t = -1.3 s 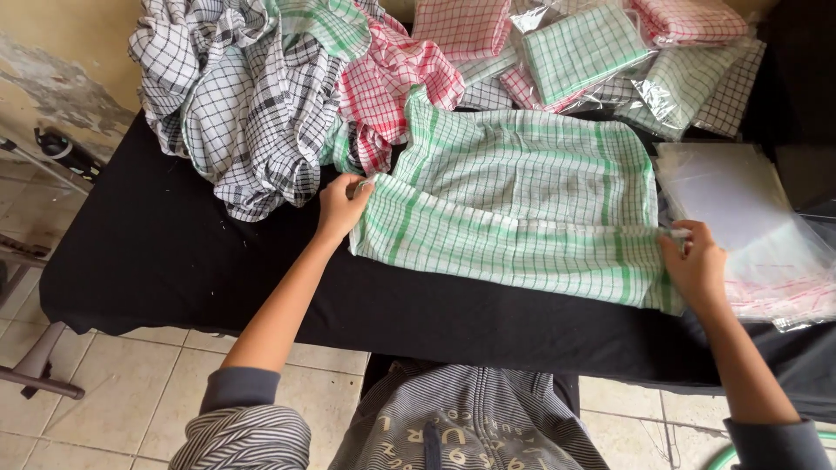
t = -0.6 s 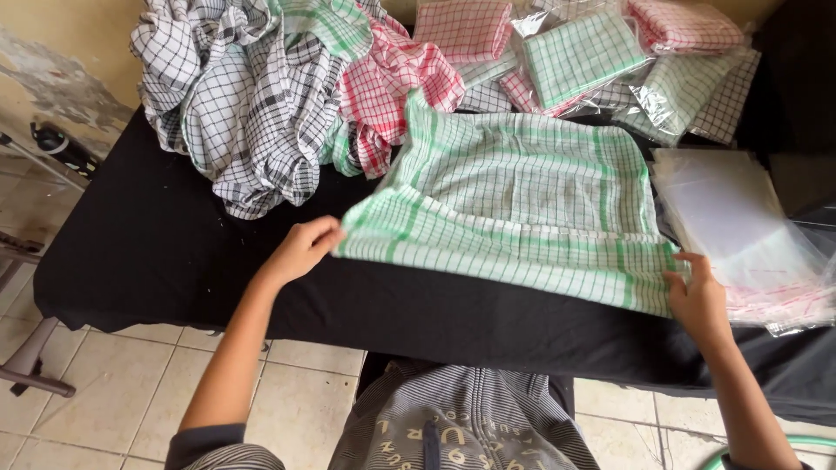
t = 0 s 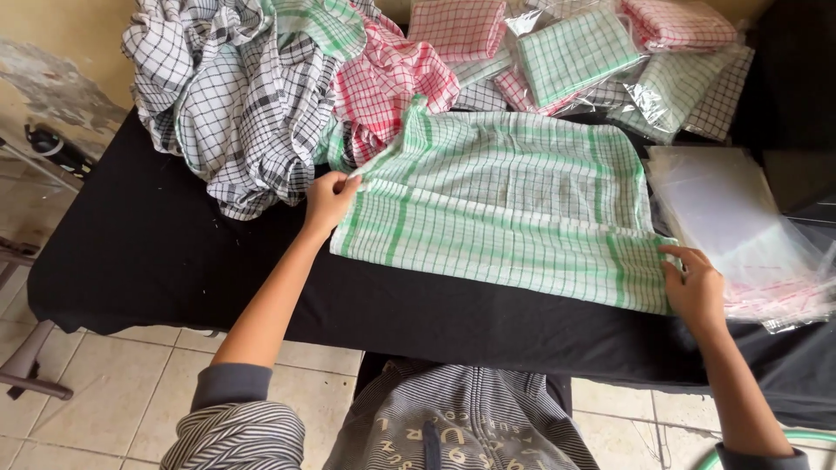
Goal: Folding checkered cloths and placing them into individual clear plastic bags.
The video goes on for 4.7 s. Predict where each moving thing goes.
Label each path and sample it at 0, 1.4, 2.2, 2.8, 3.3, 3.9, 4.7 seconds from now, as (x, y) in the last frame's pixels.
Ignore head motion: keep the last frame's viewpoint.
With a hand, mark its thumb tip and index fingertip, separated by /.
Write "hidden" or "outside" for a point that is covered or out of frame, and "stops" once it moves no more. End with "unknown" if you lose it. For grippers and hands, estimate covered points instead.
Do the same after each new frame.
green and white checkered cloth: (507, 209) (506, 200) (504, 202) (507, 205) (504, 197) (501, 229) (497, 230)
left hand: (360, 179)/(358, 188) (432, 215)/(432, 228) (406, 218)/(402, 182) (411, 135)/(414, 131) (365, 115)/(372, 94) (340, 223)/(355, 216) (331, 205)/(345, 201)
right hand: (666, 265)/(659, 252) (613, 234)/(612, 221) (596, 236)/(604, 207) (610, 148)/(594, 117) (621, 153)/(632, 141) (639, 286)/(639, 277) (669, 279)/(659, 270)

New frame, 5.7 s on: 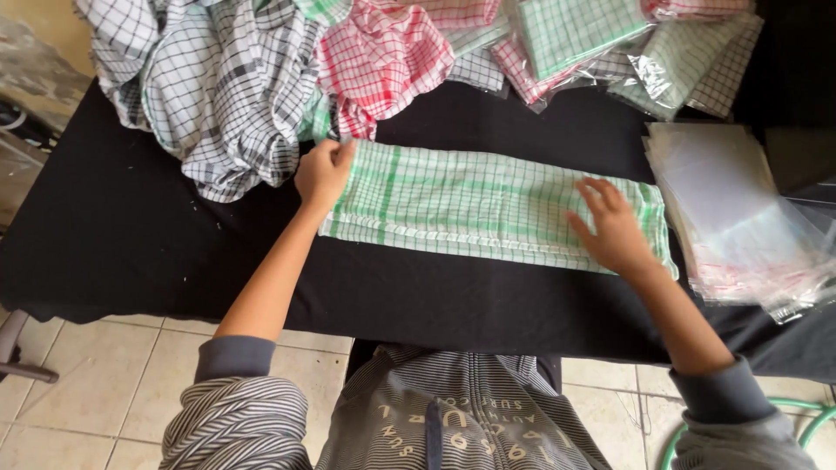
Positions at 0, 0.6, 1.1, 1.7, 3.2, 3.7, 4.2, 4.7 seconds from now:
green and white checkered cloth: (496, 206) (496, 209) (496, 204) (496, 207) (549, 211) stops
left hand: (354, 145)/(344, 153) (353, 151)/(329, 145) (346, 145)/(340, 153) (353, 166)/(329, 170) (521, 190)/(507, 119) (501, 178)/(510, 153) (488, 244)/(490, 175) (486, 250)/(477, 166)
right hand: (574, 214)/(580, 187) (657, 203)/(643, 188) (657, 179)/(657, 183) (446, 203)/(451, 174) (510, 155)/(484, 156) (534, 162)/(524, 167) (508, 175)/(508, 142) (487, 184)/(509, 158)

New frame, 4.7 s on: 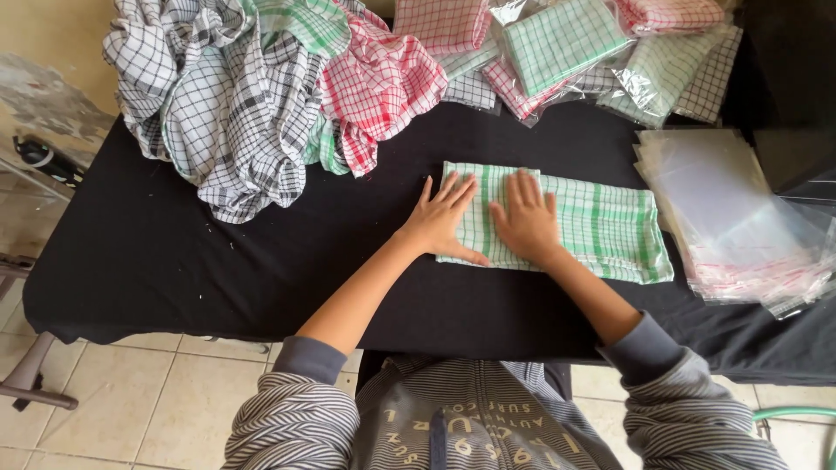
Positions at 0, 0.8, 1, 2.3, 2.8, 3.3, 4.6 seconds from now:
green and white checkered cloth: (551, 222) (558, 225) (567, 225) (587, 225) (590, 224) (570, 223) (552, 227)
left hand: (489, 266)/(477, 184) (469, 224)/(456, 182) (487, 219)/(472, 172) (565, 258)/(550, 204) (562, 282)/(541, 197) (539, 223)/(527, 171) (558, 276)/(534, 201)
right hand: (487, 202)/(508, 176) (499, 186)/(510, 166) (525, 180)/(518, 171) (587, 178)/(590, 156) (551, 209)/(570, 183) (547, 186)/(551, 172) (546, 218)/(547, 188)

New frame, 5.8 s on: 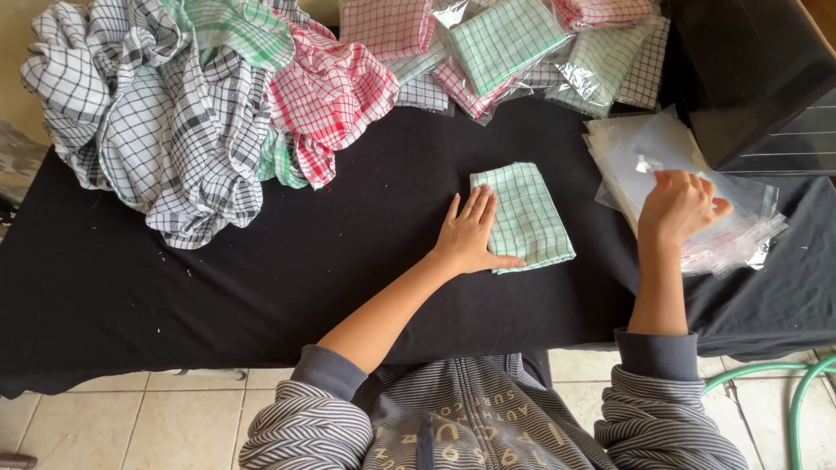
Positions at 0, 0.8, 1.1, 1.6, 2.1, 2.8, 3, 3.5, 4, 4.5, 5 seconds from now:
green and white checkered cloth: (522, 217) (506, 220) (506, 220) (506, 220) (506, 220) (506, 220) (506, 220) (506, 220) (517, 215) (510, 209) (503, 222)
clear plastic bag: (679, 176) (447, 145) (424, 148) (459, 153) (435, 161) (443, 137) (440, 155) (438, 156) (432, 152) stops
left hand: (522, 264)/(493, 192) (469, 170)/(471, 168) (446, 154)/(454, 141) (436, 152)/(434, 138) (451, 167)/(436, 146) (421, 149)/(445, 141) (437, 156)/(440, 143) (439, 159)/(432, 141) (417, 146)/(407, 129) (405, 144)/(393, 126) (410, 143)/(398, 124)
right hand: (663, 169)/(665, 175) (476, 181)/(456, 160) (533, 152)/(536, 134) (499, 177)/(525, 155) (508, 167)/(505, 169) (473, 202)/(461, 192) (450, 219)/(444, 194) (445, 228)/(445, 184) (522, 185)/(553, 171) (522, 181)/(535, 164) (514, 194)/(512, 168)

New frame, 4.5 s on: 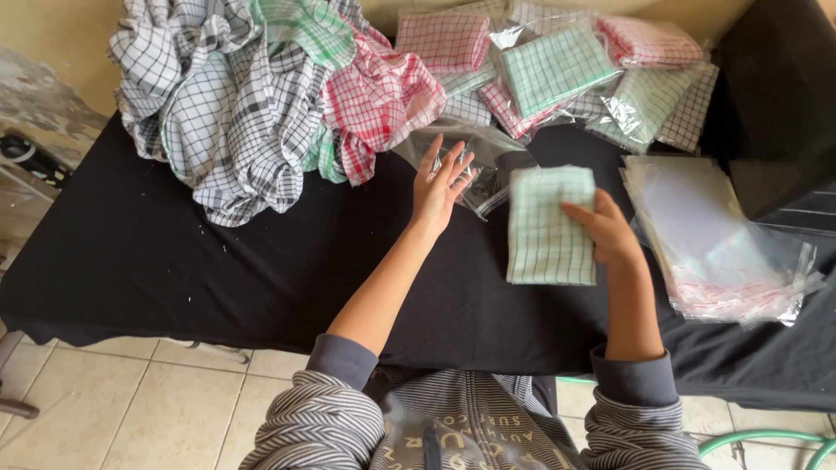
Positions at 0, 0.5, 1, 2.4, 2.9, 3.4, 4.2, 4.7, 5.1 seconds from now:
green and white checkered cloth: (551, 226) (548, 237) (529, 232) (500, 183) (492, 177) (493, 191) (496, 204) (491, 219) (497, 224)
clear plastic bag: (468, 163) (472, 161) (482, 142) (486, 175) (488, 185) (500, 196) (494, 202) (490, 213) (497, 214)
left hand: (450, 153)/(439, 134) (456, 151)/(445, 133) (481, 165)/(472, 134) (491, 169)/(480, 174) (505, 188)/(488, 203) (561, 243)/(567, 259) (501, 218)/(474, 204) (482, 193)/(463, 178) (486, 166)/(490, 170)
right hand: (559, 203)/(573, 188) (551, 214)/(551, 189) (548, 194)/(537, 187) (532, 198)/(539, 188) (531, 204)/(547, 199) (588, 183)/(582, 175) (516, 223)/(533, 172) (530, 195)/(560, 169) (546, 183)/(538, 184)

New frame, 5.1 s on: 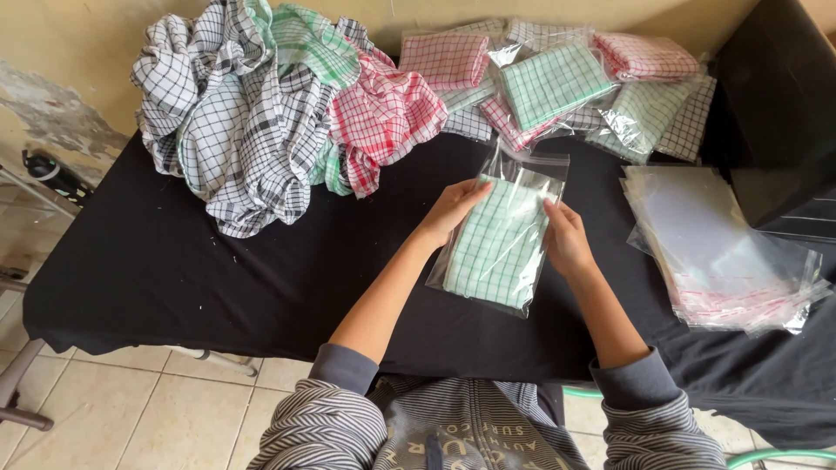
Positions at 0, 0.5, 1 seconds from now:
green and white checkered cloth: (498, 242) (498, 236) (496, 223)
clear plastic bag: (500, 231) (505, 219) (499, 209)
left hand: (488, 185)/(492, 188) (480, 178)/(486, 177) (459, 164)/(456, 153)
right hand: (549, 200)/(540, 201) (535, 197)/(527, 207) (518, 215)/(524, 215)

